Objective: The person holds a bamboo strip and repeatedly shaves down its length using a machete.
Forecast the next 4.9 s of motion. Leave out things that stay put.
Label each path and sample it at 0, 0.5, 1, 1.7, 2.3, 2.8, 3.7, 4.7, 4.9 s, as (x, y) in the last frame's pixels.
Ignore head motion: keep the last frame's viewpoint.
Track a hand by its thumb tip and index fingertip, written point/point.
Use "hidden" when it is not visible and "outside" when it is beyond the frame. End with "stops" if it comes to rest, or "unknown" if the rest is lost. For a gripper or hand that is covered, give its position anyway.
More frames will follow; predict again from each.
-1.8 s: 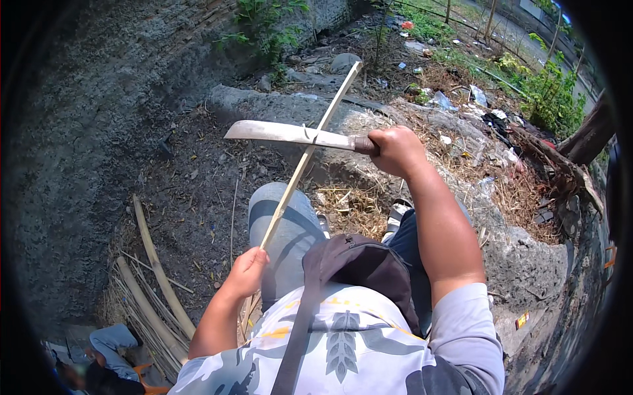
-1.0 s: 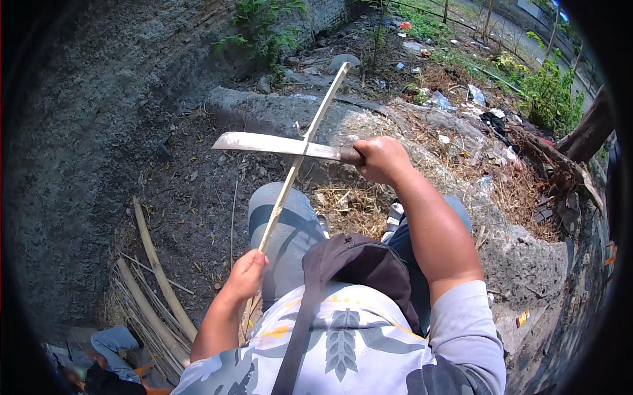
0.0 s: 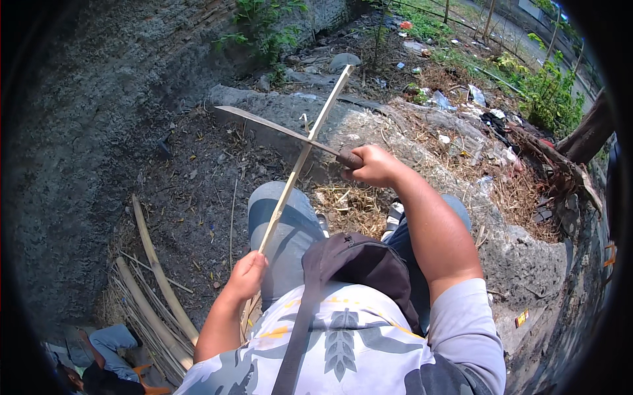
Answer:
long bamboo strip: (290, 185) (290, 183) (284, 176) (278, 178) (268, 196) (268, 197) (278, 180) (288, 188) (285, 186)
machete with wooden handle: (299, 136) (317, 115) (287, 173) (288, 154) (317, 117) (313, 118) (295, 155) (348, 93) (345, 90)
left hand: (261, 255)/(266, 268) (257, 249)/(264, 262) (257, 245)/(265, 258) (252, 251)/(258, 264) (242, 265)/(248, 279) (244, 266)/(246, 277) (254, 251)/(255, 257) (255, 256)/(258, 268) (254, 256)/(256, 267)
right hand: (346, 175)/(350, 167) (378, 144)/(377, 138) (352, 177)/(353, 168) (356, 171)/(359, 162) (371, 151)/(373, 145) (359, 156)/(372, 149) (358, 132)/(355, 126) (406, 126)/(404, 118) (400, 129)/(398, 120)

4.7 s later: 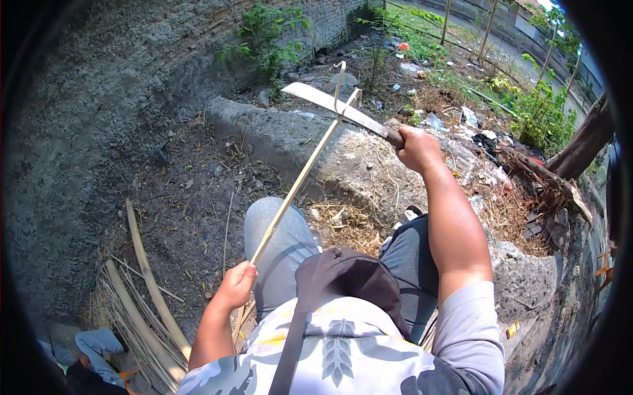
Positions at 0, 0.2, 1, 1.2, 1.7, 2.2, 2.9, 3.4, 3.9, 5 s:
long bamboo strip: (288, 201) (285, 199) (298, 203) (290, 198) (279, 192) (277, 205) (277, 189) (279, 190) (273, 185) (251, 180)
machete with wooden handle: (350, 113) (347, 110) (306, 190) (320, 161) (322, 139) (368, 97) (369, 91) (372, 83) (351, 92) (358, 129)
left hand: (254, 265)/(255, 278) (252, 265)/(254, 276) (261, 262)/(258, 271) (249, 264)/(247, 274) (248, 258)/(250, 273) (237, 271)/(237, 284) (242, 261)/(246, 276) (243, 262)/(246, 276) (240, 259)/(244, 273) (233, 246)/(239, 260)
right hand: (403, 146)/(401, 139) (397, 149)/(395, 140) (368, 182)/(362, 174) (383, 164)/(383, 159) (381, 156)/(384, 151) (398, 143)/(403, 135) (391, 140)/(401, 137) (389, 136)/(400, 134) (382, 138)/(394, 136) (398, 159)/(403, 151)

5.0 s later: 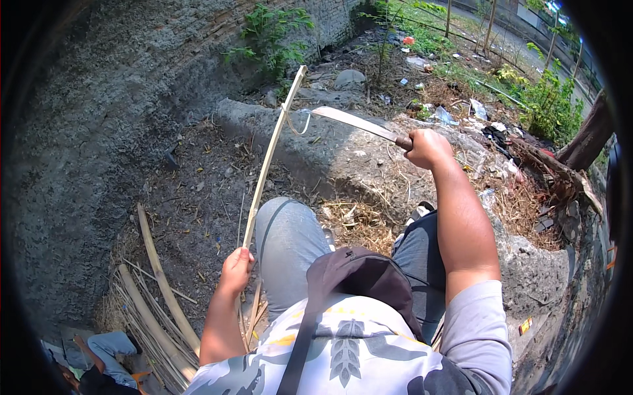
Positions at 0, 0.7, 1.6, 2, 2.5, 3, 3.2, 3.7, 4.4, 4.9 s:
long bamboo strip: (261, 182) (261, 186) (249, 175) (252, 174) (251, 172) (250, 177) (250, 179) (254, 176) (254, 172) (287, 171)
machete with wooden handle: (367, 126) (349, 119) (358, 127) (351, 151) (349, 151) (351, 129) (361, 115) (350, 135) (330, 109) (299, 151)
left hand: (245, 248)/(252, 262) (243, 240)/(234, 245) (238, 241)/(243, 250) (239, 241)/(246, 253) (238, 239)/(247, 252) (238, 242)/(246, 253) (240, 243)/(248, 254) (242, 242)/(250, 253) (240, 232)/(252, 248) (273, 213)/(282, 231)
right hand: (408, 156)/(413, 148) (397, 148)/(405, 139) (404, 153)/(411, 145) (397, 167)/(404, 158) (391, 173)/(397, 163) (385, 166)/(394, 160) (389, 157)/(398, 153) (389, 166)/(400, 158) (376, 149)/(388, 143) (369, 163)/(368, 157)

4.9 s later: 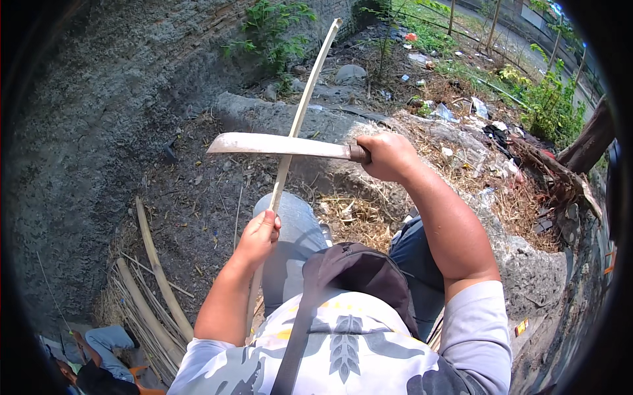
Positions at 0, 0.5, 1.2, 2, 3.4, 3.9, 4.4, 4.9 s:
long bamboo strip: (285, 166) (297, 169) (299, 174) (301, 179) (298, 182) (300, 183) (298, 188) (305, 194)
machete with wooden handle: (297, 146) (295, 156) (291, 159) (332, 111) (304, 138) (296, 177) (325, 125) (348, 120)
left hand: (269, 208)/(279, 227) (282, 205)/(289, 224) unknown
right hand: (368, 160)/(367, 153) (367, 159)/(366, 154) (363, 159)/(361, 154) (389, 143)/(388, 138) (379, 149)/(376, 144) (365, 170)/(361, 164) (388, 153)/(385, 146) (403, 143)/(404, 139)

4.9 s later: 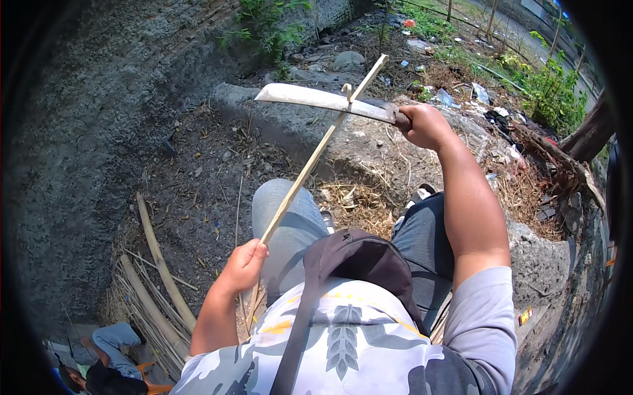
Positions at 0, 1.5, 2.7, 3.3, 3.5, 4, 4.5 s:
long bamboo strip: (301, 181) (287, 177) (285, 175) (284, 187) (284, 182) (286, 191) (273, 191)
machete with wooden handle: (341, 104) (305, 149) (306, 145) (339, 105) (305, 149) (359, 98) (341, 73)
left hand: (262, 245)/(265, 257) (256, 244)/(260, 257) (250, 249)/(254, 263) (251, 258)/(254, 269) (254, 253)/(257, 265) (251, 257)/(253, 269) (246, 258)/(250, 271)
right hand: (399, 125)/(400, 121) (371, 148)/(370, 142) (376, 136)/(375, 131) (383, 142)/(389, 133) (366, 152)/(372, 144) (400, 130)/(406, 122) (378, 124)/(390, 120)

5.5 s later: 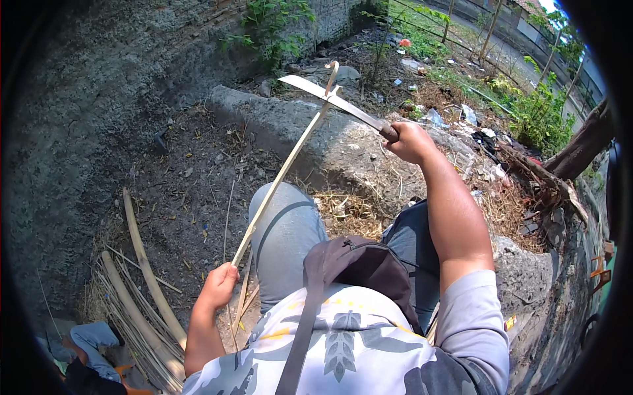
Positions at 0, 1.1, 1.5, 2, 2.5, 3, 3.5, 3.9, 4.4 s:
long bamboo strip: (267, 199) (269, 202) (271, 202) (272, 199) (292, 166) (300, 175) (302, 180) (294, 198) (294, 184)
machete with wooden handle: (345, 106) (319, 160) (414, 102) (408, 93) (294, 170) (295, 156) (315, 125) (365, 81) (289, 173)
left hand: (235, 267)/(236, 279) (240, 261)/(240, 272) (239, 265)/(236, 272) (241, 262)/(240, 272) (271, 214)/(277, 233) (278, 216)/(282, 238) (277, 226)/(282, 248) (266, 242)/(270, 265) (266, 236)/(272, 260)
right hand: (387, 146)/(391, 137) (377, 167)/(376, 160) (414, 141)/(417, 140) (411, 137)/(415, 135) (362, 163)/(362, 155) (366, 162)/(364, 154) (379, 151)/(380, 144) (397, 129)/(398, 125) (362, 160)/(362, 153)

